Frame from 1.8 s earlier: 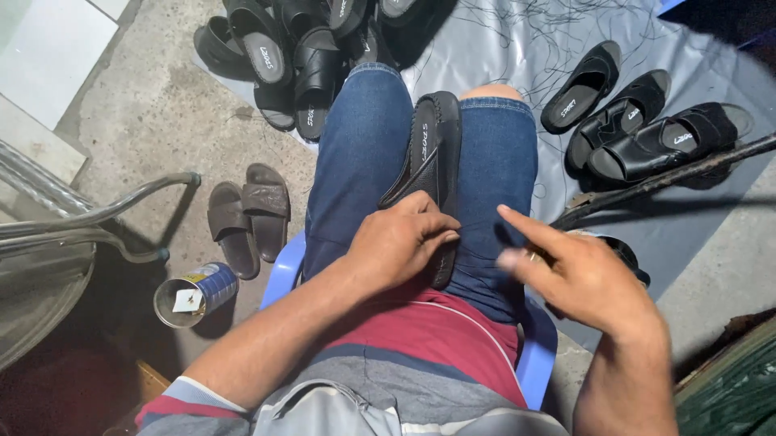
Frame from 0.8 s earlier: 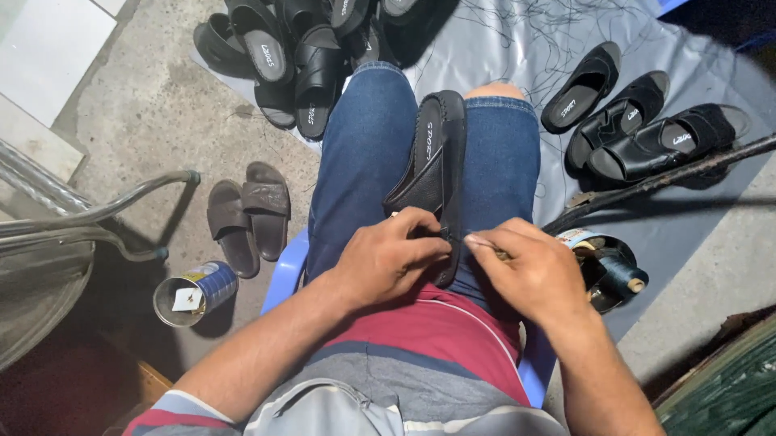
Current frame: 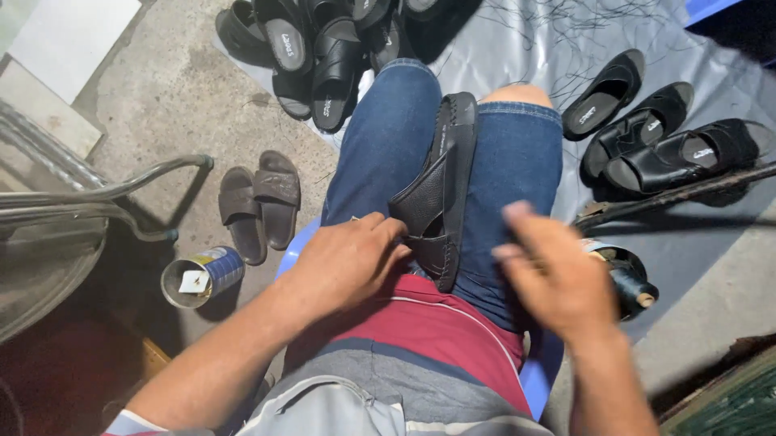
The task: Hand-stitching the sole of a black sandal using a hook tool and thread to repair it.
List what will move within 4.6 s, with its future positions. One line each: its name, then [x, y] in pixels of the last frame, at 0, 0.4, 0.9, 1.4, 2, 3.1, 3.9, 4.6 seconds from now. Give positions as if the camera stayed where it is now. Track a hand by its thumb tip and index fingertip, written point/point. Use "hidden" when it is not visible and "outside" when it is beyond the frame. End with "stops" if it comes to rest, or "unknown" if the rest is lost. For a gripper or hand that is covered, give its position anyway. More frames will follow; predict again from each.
black cross-strap sandal: [440, 191] [445, 185] [447, 191] [446, 180] [441, 195] [448, 181] [447, 182] [455, 176]
brass-handled hook tool: [503, 248] [498, 244] [504, 252] [500, 255] [502, 240] [468, 223] stops
black stitching thread: hidden [438, 237] [444, 242] [452, 254] hidden hidden hidden hidden
left hand: [406, 250]/[397, 239] [343, 257]/[365, 284] [416, 227]/[436, 208] [448, 273]/[463, 255] [244, 195]/[250, 165] [448, 243]/[446, 235] [449, 242]/[450, 234] [464, 245]/[463, 240]
right hand: [504, 257]/[511, 214] [470, 233]/[471, 230] [472, 243]/[470, 238] [461, 263]/[455, 262] [509, 260]/[486, 227] [493, 229]/[464, 218] [495, 228]/[464, 220] [494, 235]/[472, 221]

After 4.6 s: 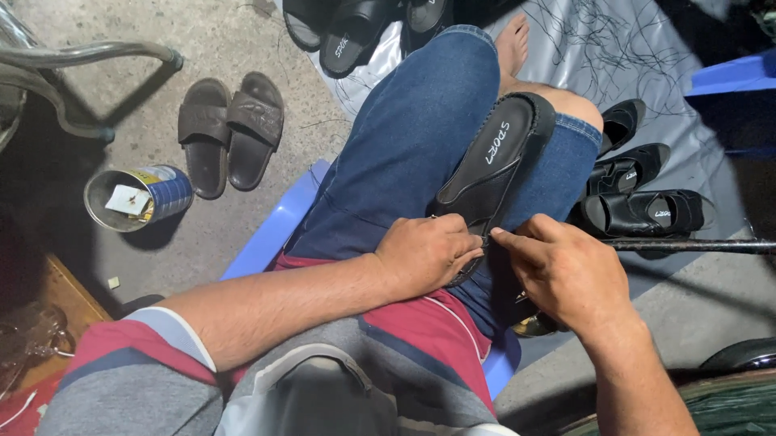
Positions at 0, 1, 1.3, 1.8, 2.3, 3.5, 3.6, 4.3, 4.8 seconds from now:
black cross-strap sandal: [495, 182] [493, 182] [489, 186] [500, 182] [494, 186] [476, 188] [476, 187] [483, 190] [483, 190]
brass-handled hook tool: [491, 236] [489, 237] [493, 238] [500, 241] [499, 246] [535, 263] [522, 269] [530, 258] [535, 251]
black stitching thread: hidden hidden hidden hidden hidden [468, 235] [466, 238] [466, 238] [512, 248]
left hand: [480, 254]/[476, 248] [476, 250]/[476, 247] [454, 251]/[454, 245] [491, 253]/[500, 245] [473, 237]/[493, 231] [429, 261]/[441, 223] [435, 263]/[446, 222] [444, 239]/[427, 237] [489, 316]/[487, 324]
right hand: [513, 253]/[494, 232] [505, 253]/[499, 239] [507, 257]/[496, 244] [508, 256]/[493, 236] [499, 255]/[492, 237] [504, 252]/[497, 251] [492, 258]/[481, 254] [641, 283]/[658, 274] [510, 242]/[509, 233]

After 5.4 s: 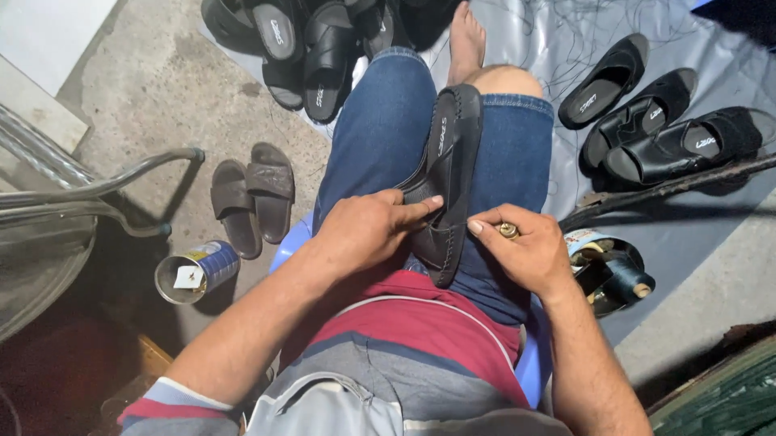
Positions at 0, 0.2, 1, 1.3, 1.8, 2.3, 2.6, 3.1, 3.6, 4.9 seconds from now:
brass-handled hook tool: [506, 229] [507, 228] [475, 226] [462, 223] [461, 220] [461, 221] [460, 222] hidden hidden [551, 223]
black stitching thread: [451, 226] [449, 229] hidden hidden hidden hidden hidden hidden hidden [485, 213]
left hand: [419, 225]/[436, 207] [415, 227]/[434, 205] [263, 195]/[273, 174] [440, 240]/[422, 215] [444, 235]/[444, 230] [453, 236]/[457, 236] [454, 236]/[452, 241] [441, 238]/[441, 238] [417, 255]/[418, 249] [435, 218]/[447, 207]
right hand: [476, 226]/[472, 221] [480, 232]/[476, 225] [497, 239]/[465, 224] [486, 231]/[457, 219] [490, 228]/[460, 217] [485, 233]/[466, 217] [488, 233]/[463, 218] [480, 233]/[469, 227] [483, 238]/[465, 227] [520, 247]/[511, 206]

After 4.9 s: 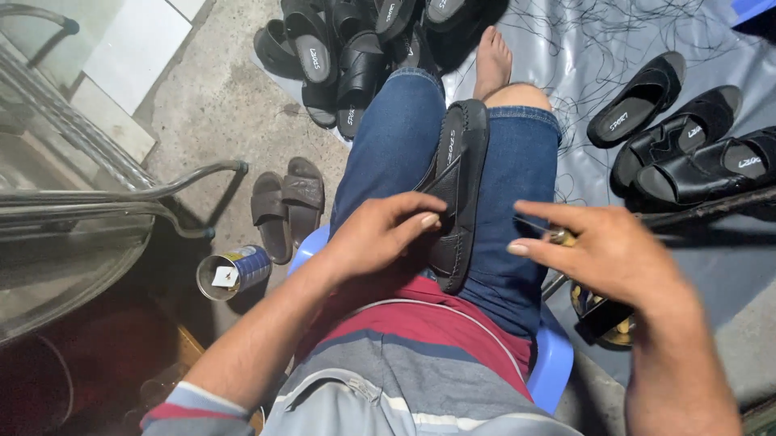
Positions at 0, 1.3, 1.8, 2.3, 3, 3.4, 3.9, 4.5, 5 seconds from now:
brass-handled hook tool: [548, 230] outside [505, 220] [517, 224] [523, 226] [575, 195] [691, 327] [630, 309] [623, 311]
black stitching thread: [483, 218] [440, 238] [447, 230] [466, 216] [457, 233] hidden hidden hidden hidden
left hand: [433, 220]/[447, 211] [417, 244]/[408, 252] [402, 252]/[399, 259] [436, 259]/[432, 218] [429, 246]/[438, 216] [230, 167]/[240, 171] [283, 219]/[278, 216] [231, 288]/[224, 288] unknown
right hand: [515, 252]/[512, 213] [758, 87]/[755, 65] [477, 213]/[475, 208] [489, 219]/[479, 211] [493, 234]/[486, 231] [578, 201]/[552, 171] [671, 315]/[671, 311] [609, 298]/[650, 311] [605, 300]/[648, 317]

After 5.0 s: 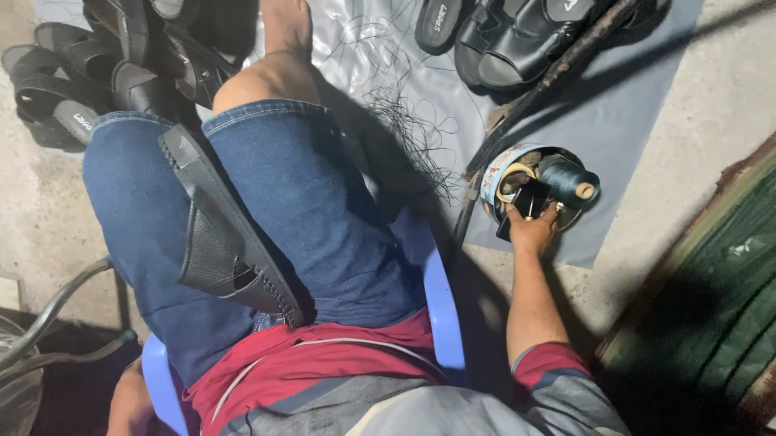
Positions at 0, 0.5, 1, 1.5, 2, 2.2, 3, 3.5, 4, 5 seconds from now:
black cross-strap sandal: [223, 233] [223, 233] [223, 233] [245, 239] [250, 226] [248, 226] [246, 227] [231, 231] [217, 237] [185, 262]
brass-handled hook tool: [530, 212] [528, 223] [524, 242] [406, 267] [234, 303] [234, 293] [228, 287] [235, 285] [246, 276] [231, 290]
right hand: [509, 210]/[554, 205] [451, 250]/[467, 236] [492, 230]/[500, 215] [254, 309]/[234, 280] [257, 308]/[221, 296] [260, 297]/[224, 287] [256, 290]/[222, 284] [253, 296]/[245, 285] [267, 282]/[252, 279] [252, 292]/[238, 289]

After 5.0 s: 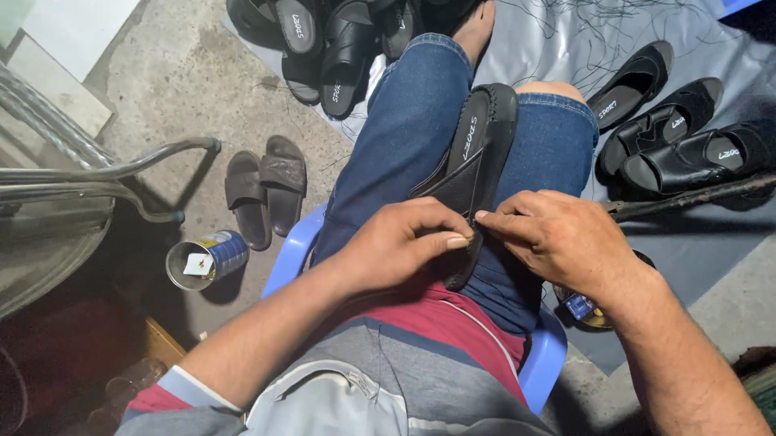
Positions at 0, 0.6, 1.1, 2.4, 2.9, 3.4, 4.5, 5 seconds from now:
black cross-strap sandal: [472, 179] [473, 175] [470, 172] [457, 186] [457, 186] [464, 185] [451, 194] [463, 188]
brass-handled hook tool: [477, 222] [473, 222] hidden hidden [505, 220] [515, 232] [501, 218] [476, 219]
black stitching thread: [470, 218] hidden hidden [452, 236] [472, 220] [462, 222] hidden hidden
left hand: [462, 238]/[471, 230] [454, 231]/[464, 208] [450, 211]/[454, 206] [421, 237]/[404, 246] [438, 287]/[446, 293] [438, 221]/[446, 198] [199, 161]/[194, 167] [448, 234]/[438, 215]
right hand: [500, 231]/[484, 224] [496, 239]/[479, 224] [544, 250]/[516, 211] outside [481, 212]/[487, 207] [484, 223]/[486, 220] [525, 239]/[497, 211] [506, 234]/[473, 216]

